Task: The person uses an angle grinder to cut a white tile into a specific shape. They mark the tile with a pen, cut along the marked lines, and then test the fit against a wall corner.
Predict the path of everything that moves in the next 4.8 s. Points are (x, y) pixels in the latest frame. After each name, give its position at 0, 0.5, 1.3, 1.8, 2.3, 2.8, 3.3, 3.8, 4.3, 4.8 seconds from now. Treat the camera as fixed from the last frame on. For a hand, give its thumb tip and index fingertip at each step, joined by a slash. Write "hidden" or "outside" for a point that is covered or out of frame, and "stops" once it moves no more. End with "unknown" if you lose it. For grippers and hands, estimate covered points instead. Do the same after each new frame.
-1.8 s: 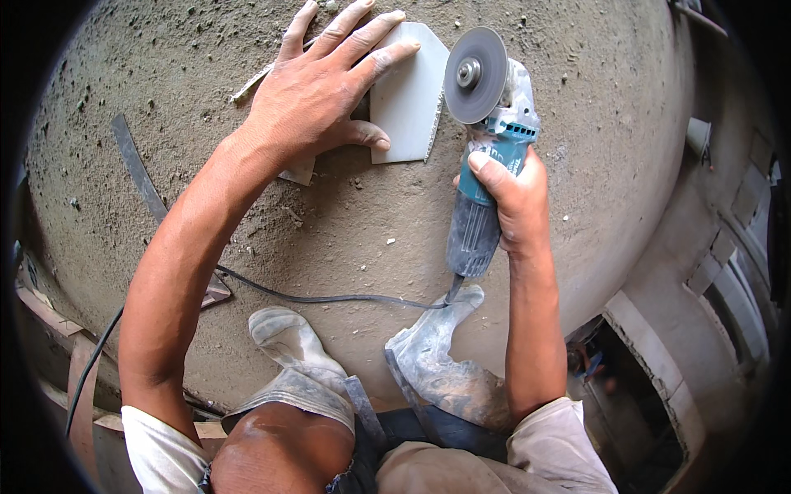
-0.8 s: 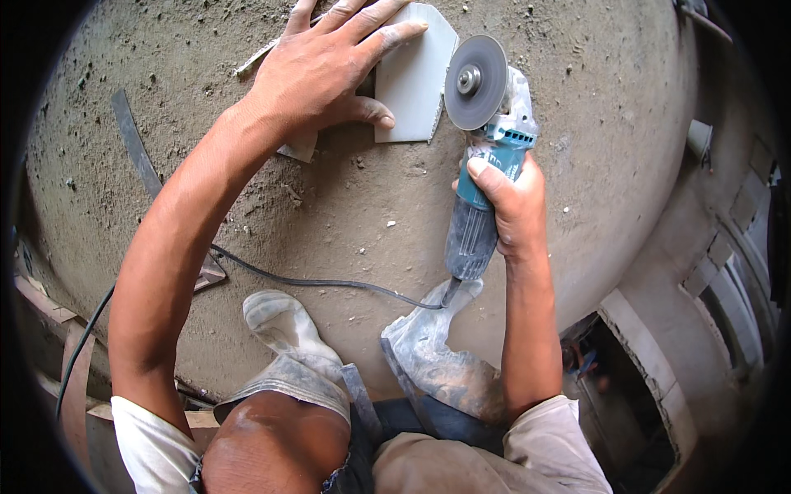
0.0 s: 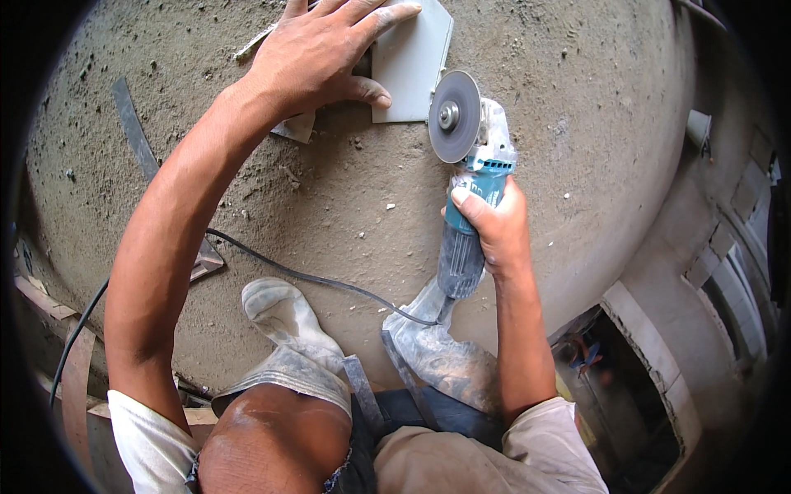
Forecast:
teal angle grinder: (479, 178) (474, 195) (473, 199) (478, 175) (480, 171) (484, 159) (488, 133) (492, 116) (514, 83) (492, 173)
left hand: (372, 92)/outside (377, 104)/(407, 2) (379, 106)/(410, 2) (378, 95)/outside (381, 107)/(411, 1) (380, 101)/(406, 7) (373, 106)/(417, 11) (374, 107)/(417, 12) (373, 110)/(418, 8) (366, 94)/(392, 1)

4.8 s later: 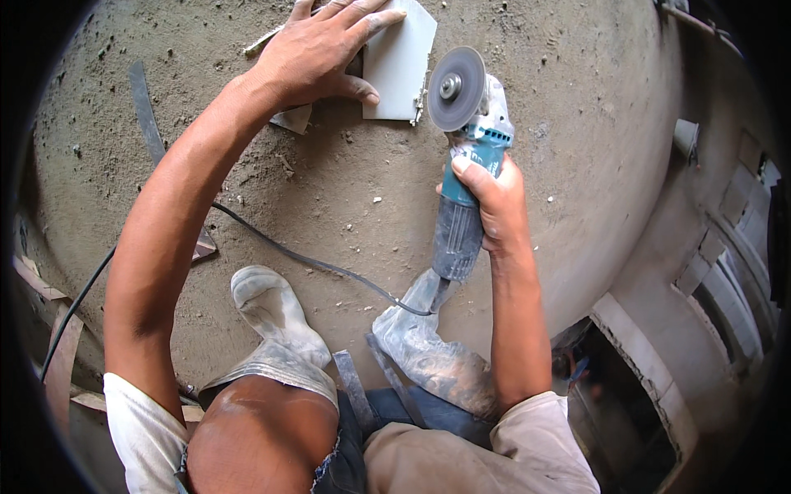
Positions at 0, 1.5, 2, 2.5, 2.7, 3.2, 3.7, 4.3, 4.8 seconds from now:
teal angle grinder: (473, 163) (462, 169) (455, 214) (437, 177) (309, 97) outside outside stops
white tile piece with pointed end: (398, 59) (396, 70) (397, 67) (410, 67) (410, 67) (391, 58) (421, 86) (418, 238) (413, 264)
left hand: (360, 94)/(387, 10) (362, 88)/(392, 2) (365, 100)/(391, 7) (434, 265)/(424, 237) (342, 221)/(330, 178) (230, 33)/(177, 44) (247, 70)/(160, 35) (405, 166)/(381, 165) (398, 159)/(397, 173)
right hand: (461, 162)/(464, 150) (447, 168)/(454, 159) (445, 217)/(452, 203) (433, 158)/(462, 143) (283, 81)/(352, 65) (358, 53)/(430, 0) (472, 70)/(492, 54) (534, 243)/(535, 157) (519, 237)/(505, 155)

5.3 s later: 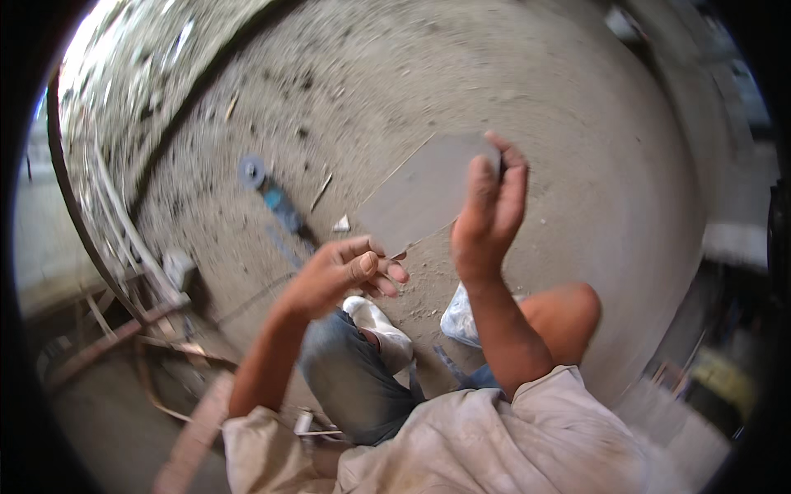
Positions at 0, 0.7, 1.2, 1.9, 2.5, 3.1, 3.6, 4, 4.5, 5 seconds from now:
white tile piece with pointed end: (426, 191) hidden hidden hidden hidden outside (668, 470) hidden hidden hidden

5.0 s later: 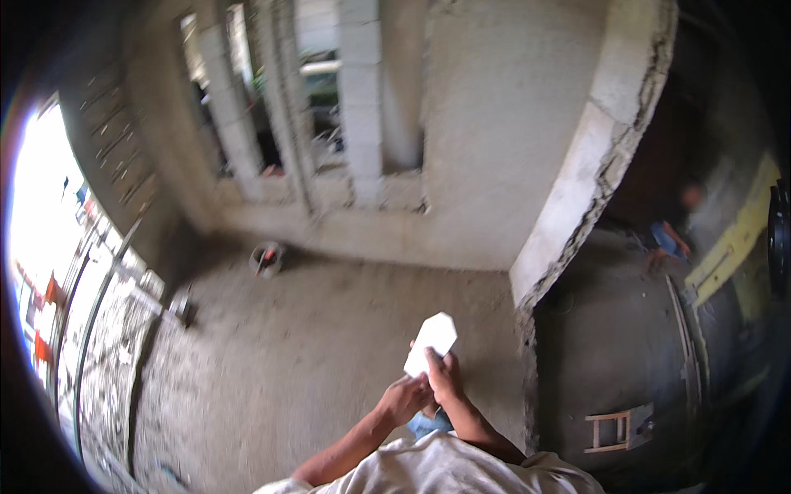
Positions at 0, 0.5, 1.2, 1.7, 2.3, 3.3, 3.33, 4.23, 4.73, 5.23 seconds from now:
white tile piece with pointed end: (431, 343) (514, 85) (522, 90) (460, 176) (485, 122) (500, 122) (500, 125) (503, 114) (532, 59) (527, 104)
left hand: (424, 377)/(432, 375) (314, 321)/(307, 322) (344, 222)/(342, 222) (424, 170)/(423, 166) (476, 121)/(471, 128) (477, 129)/(478, 135) (476, 128)/(476, 134) (479, 160)/(473, 167) (462, 136)/(463, 135) (414, 155)/(415, 157)
right hand: (437, 349)/(432, 347) (518, 94)/(516, 87) (522, 105)/(524, 87) (463, 173)/(465, 174) (487, 122)/(483, 124) (508, 124)/(507, 122) (510, 126)/(507, 123) (508, 110)/(504, 112) (526, 61)/(534, 63) (517, 109)/(523, 108)

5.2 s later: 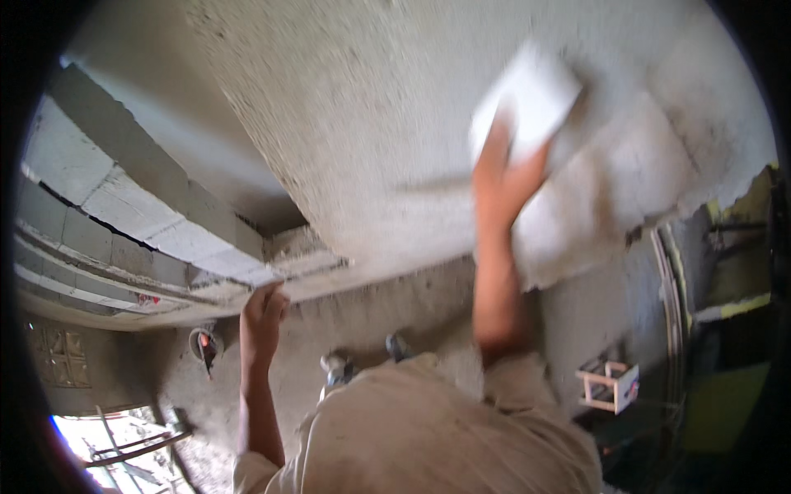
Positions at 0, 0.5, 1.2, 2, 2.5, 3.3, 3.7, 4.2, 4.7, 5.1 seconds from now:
white tile piece with pointed end: (524, 109) (422, 266) outside (428, 240) (501, 263) (518, 69) (420, 268) (467, 299) (441, 305) (436, 307)
left hand: (278, 298)/(282, 285) (425, 256)/(417, 206) (330, 270)/(321, 252) (377, 240)/(366, 200) (469, 244)/(470, 237) (320, 264)/(317, 249) (379, 262)/(357, 224) (434, 310)/(424, 302) (402, 262)/(389, 286) (407, 311)/(404, 261)
right hand: (497, 125)/(512, 117) (425, 276)/(428, 241) outside (421, 237)/(422, 223) (497, 272)/(485, 233) (490, 106)/(480, 68) (423, 272)/(423, 250) (472, 307)/(461, 268) (447, 305)/(428, 270) (439, 313)/(434, 277)

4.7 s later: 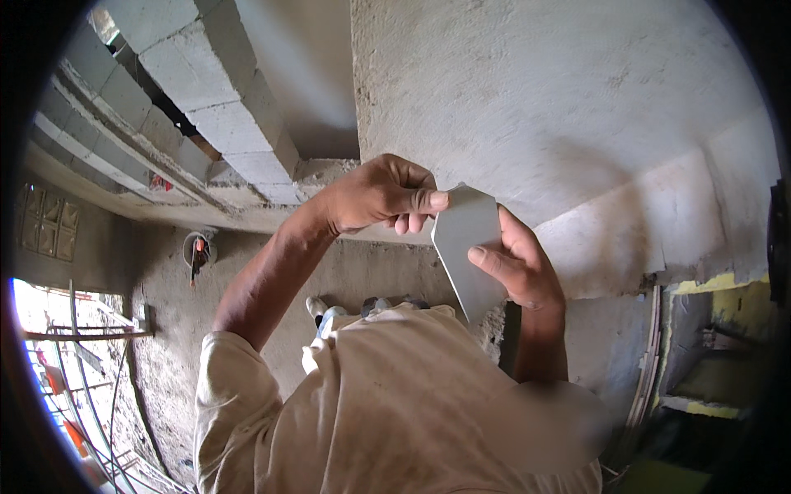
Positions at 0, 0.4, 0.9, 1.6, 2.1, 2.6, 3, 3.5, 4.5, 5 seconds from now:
white tile piece with pointed end: (470, 251) (465, 251) (496, 205) (556, 74) (502, 128) (438, 200) (503, 204) (460, 226) (459, 213) (463, 198)
left hand: (446, 194)/(424, 217) (439, 241)/(447, 196) (480, 174)/(456, 153) (419, 110)/(441, 116) (340, 194)/(343, 184) (410, 235)/(380, 179) (450, 267)/(444, 256) (434, 189)/(423, 206) (370, 102)/(406, 151) (435, 191)/(427, 201)
right hand: (477, 251)/(465, 215) (465, 258)/(468, 225) (493, 207)/(510, 183) (577, 66)/(586, 39) (520, 131)/(523, 99) (429, 216)/(443, 195) (514, 206)/(497, 181) (466, 220)/(452, 201) (458, 227)/(455, 194) (468, 197)/(462, 182)

